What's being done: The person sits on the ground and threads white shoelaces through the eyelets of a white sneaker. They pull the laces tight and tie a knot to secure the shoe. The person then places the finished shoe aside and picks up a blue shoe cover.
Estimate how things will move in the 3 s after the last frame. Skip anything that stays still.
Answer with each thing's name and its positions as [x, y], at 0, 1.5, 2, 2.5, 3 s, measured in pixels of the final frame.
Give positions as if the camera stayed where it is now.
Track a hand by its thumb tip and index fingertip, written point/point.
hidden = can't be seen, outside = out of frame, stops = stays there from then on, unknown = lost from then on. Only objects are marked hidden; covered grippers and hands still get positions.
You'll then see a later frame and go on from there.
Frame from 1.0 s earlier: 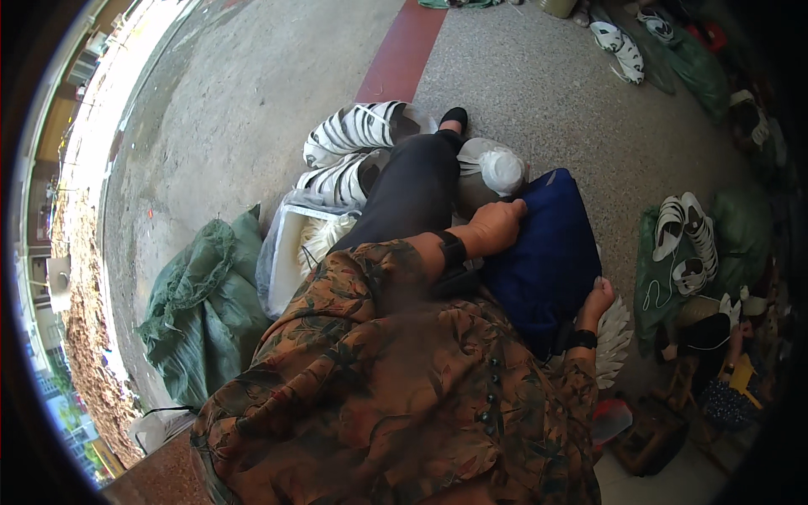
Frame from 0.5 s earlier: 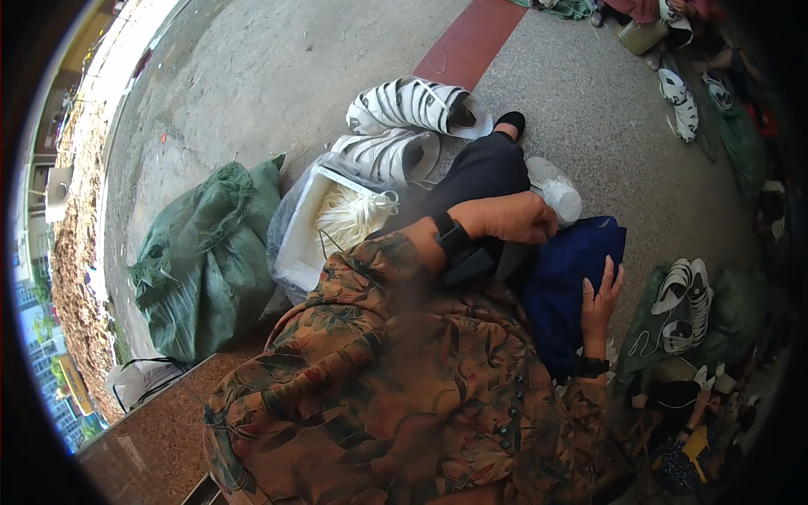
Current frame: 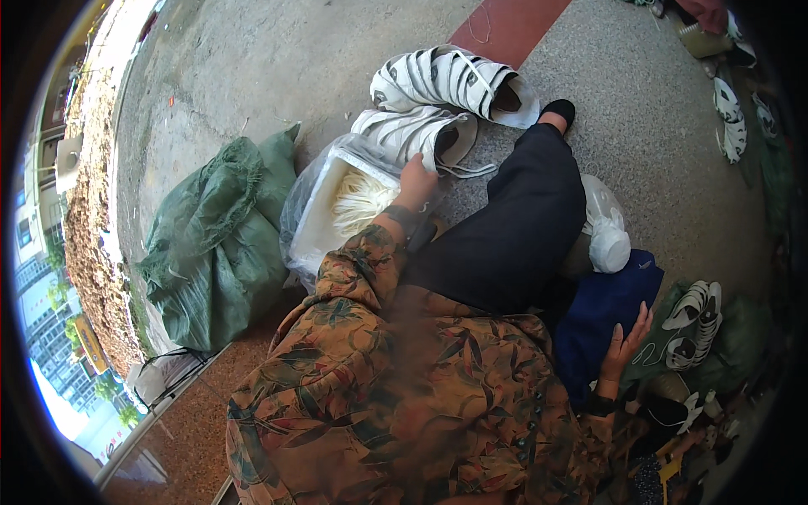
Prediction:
stack of white sneaker uppers: [413, 136] [424, 133] [425, 135] [471, 106] [561, 87]
left hand: [432, 168]/[422, 159] [407, 156]/[391, 132] [402, 145]/[388, 125] [429, 124]/[436, 111] [490, 102]/[514, 96]

